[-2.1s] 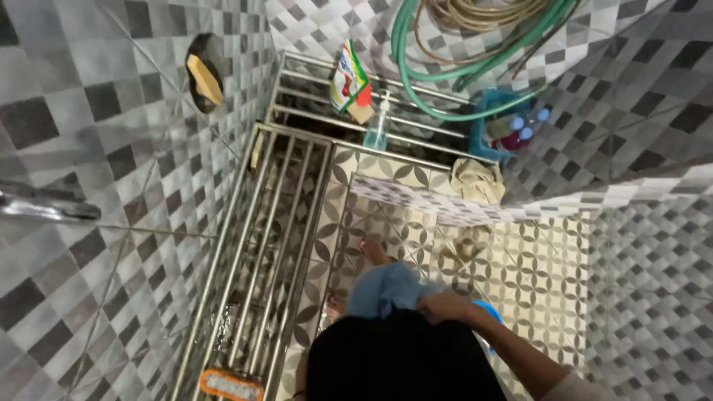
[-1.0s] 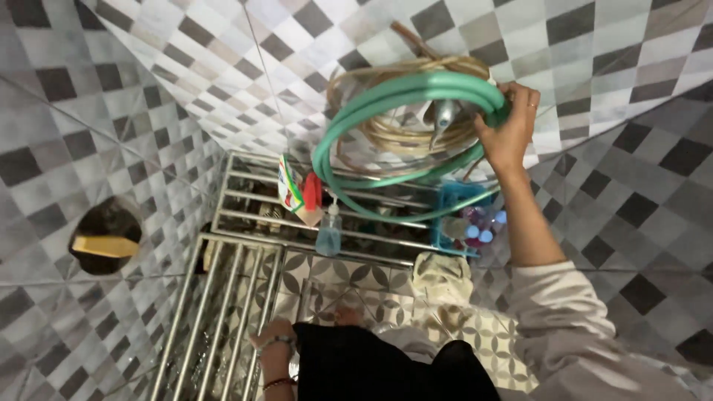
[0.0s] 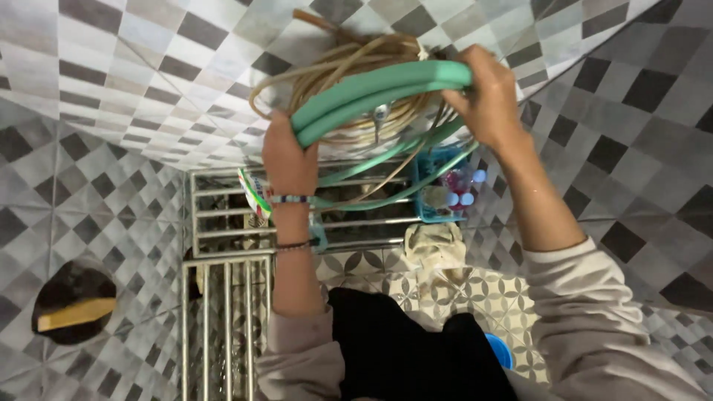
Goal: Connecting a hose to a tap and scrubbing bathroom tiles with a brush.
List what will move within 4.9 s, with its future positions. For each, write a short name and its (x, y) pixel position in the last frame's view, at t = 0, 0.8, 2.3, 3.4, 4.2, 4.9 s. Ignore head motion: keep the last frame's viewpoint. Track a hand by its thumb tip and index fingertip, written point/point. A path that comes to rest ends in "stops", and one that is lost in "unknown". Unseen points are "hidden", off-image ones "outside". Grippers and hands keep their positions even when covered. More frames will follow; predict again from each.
green hose: (384, 117) (388, 157) (306, 360) outside outside outside
left hand: (311, 138)/(284, 116) (320, 183)/(312, 146) outside outside outside outside
right hand: (439, 95)/(458, 70) (457, 144)/(478, 120) (374, 289)/(373, 285) outside outside outside

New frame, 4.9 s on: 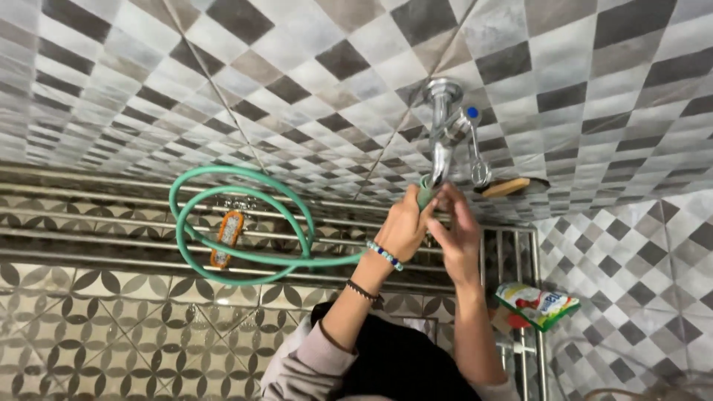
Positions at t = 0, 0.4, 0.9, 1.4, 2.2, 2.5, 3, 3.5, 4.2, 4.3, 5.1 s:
green hose: (267, 228) (271, 230) (257, 233) (255, 235) (268, 237) (272, 243) (266, 248) (260, 244) (260, 238) (261, 241) (253, 249)
chrome tap lever handle: (477, 156) (477, 156) (477, 156) (477, 156) (490, 132) (495, 141) (501, 140) (496, 141) (496, 141) (497, 136) (531, 81)
left hand: (433, 202)/(422, 196) (418, 250)/(410, 236) (373, 257)/(372, 256) (389, 254)/(385, 254) (338, 269)/(321, 253) (333, 275)/(324, 266) (422, 238)/(401, 205) (414, 225)/(407, 210) (423, 220)/(408, 215) (426, 236)/(406, 213) (254, 323)/(258, 322)
right hand: (431, 222)/(440, 188) (419, 189)/(419, 190) (413, 166)/(417, 198) (415, 167)/(416, 191) (467, 166)/(474, 162) (495, 162)/(489, 166) (495, 153)/(493, 160) (397, 174)/(410, 181) (455, 207)/(462, 170) (594, 167)/(518, 130) unknown

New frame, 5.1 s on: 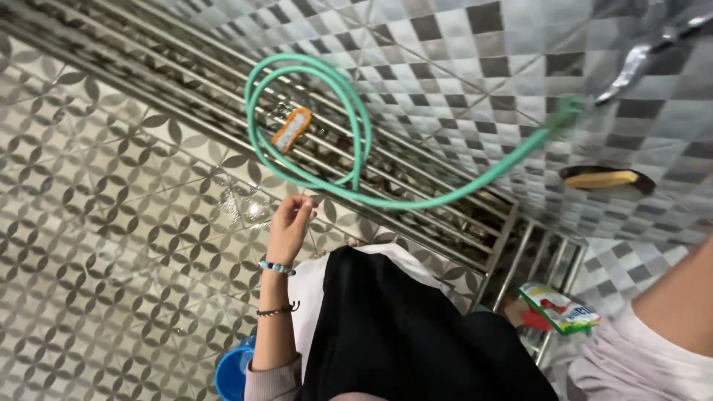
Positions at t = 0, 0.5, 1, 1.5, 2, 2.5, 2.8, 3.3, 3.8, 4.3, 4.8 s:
green hose: (340, 145) (340, 145) (340, 145) (311, 143) (328, 138) (329, 143) (331, 141) (338, 133) stops
chrome tap lever handle: outside outside (641, 80) (692, 60) (692, 60) (692, 60) (692, 60) (692, 60) (692, 60) (692, 60) (691, 50)
left hand: (308, 204)/(311, 205) (367, 241)/(363, 239) (393, 208)/(394, 205) (334, 204)/(337, 206) (431, 193)/(432, 175) (465, 204)/(462, 201) (482, 194)/(476, 190) (461, 179)/(455, 183) (477, 192)/(475, 192) (446, 182)/(447, 177) (504, 166)/(488, 155)

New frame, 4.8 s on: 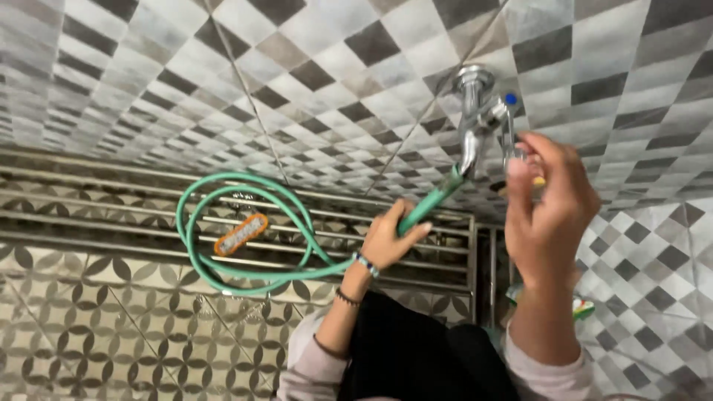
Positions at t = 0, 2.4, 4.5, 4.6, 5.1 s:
green hose: (278, 236) (280, 247) (254, 236) (244, 237) (216, 233)
left hand: (430, 229)/(414, 220) (286, 325)/(287, 320) (166, 396)/(169, 395) (165, 388)/(168, 386) (99, 323)/(81, 311)
right hand: (528, 162)/(546, 128) (588, 150)/(568, 148) (287, 226)/(299, 221) (271, 222)/(282, 214) (233, 224)/(238, 214)

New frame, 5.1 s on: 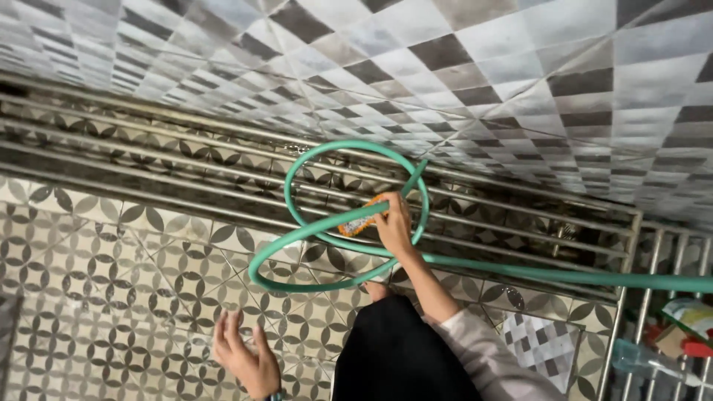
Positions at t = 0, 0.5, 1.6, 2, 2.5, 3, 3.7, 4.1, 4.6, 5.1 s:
green hose: (351, 217) (363, 241) (404, 242) (453, 246) (462, 289) (469, 279) (475, 293) (487, 274) (481, 253) (466, 281)
left hand: (260, 323)/(242, 311) (319, 315)/(315, 313) outside/(445, 396) outside outside/(408, 392) (504, 317)/(517, 315) (500, 311)/(512, 307) (490, 316)/(478, 327) outside outside
right hand: (375, 211)/(382, 201) (375, 222)/(377, 207) (381, 244)/(370, 229) (472, 271)/(459, 256) (512, 352)/(492, 331) (538, 365)/(518, 343) (533, 390)/(511, 365) (537, 368)/(510, 346) (489, 347)/(483, 334) (486, 332)/(470, 308)

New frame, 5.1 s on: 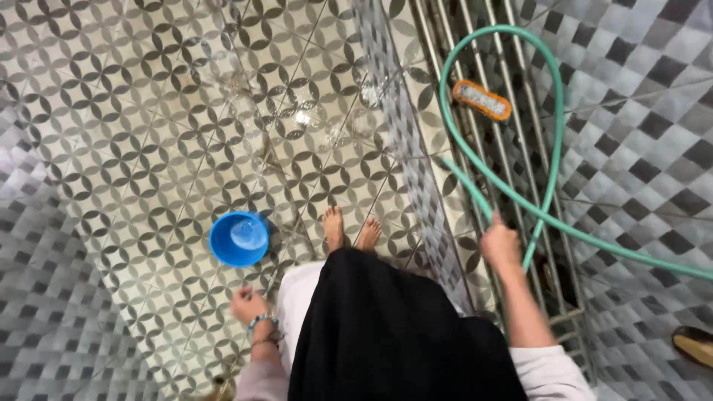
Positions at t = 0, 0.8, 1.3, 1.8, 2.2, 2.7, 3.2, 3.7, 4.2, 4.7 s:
green hose: (524, 189) (515, 169) (514, 153) (506, 133) (507, 109) (503, 55) outside outside outside outside
left hand: (255, 288)/(251, 285) (249, 183)/(244, 178) (396, 136)/(399, 132) (486, 135)/(469, 125) (492, 108)/(478, 91) (480, 30)/(466, 13) outside outside outside outside
right hand: (491, 229)/(494, 210) (489, 205)/(500, 183) (483, 191)/(497, 168) (486, 177)/(502, 151) (492, 150)/(507, 122) (492, 51)/(506, 20) outside outside outside outside

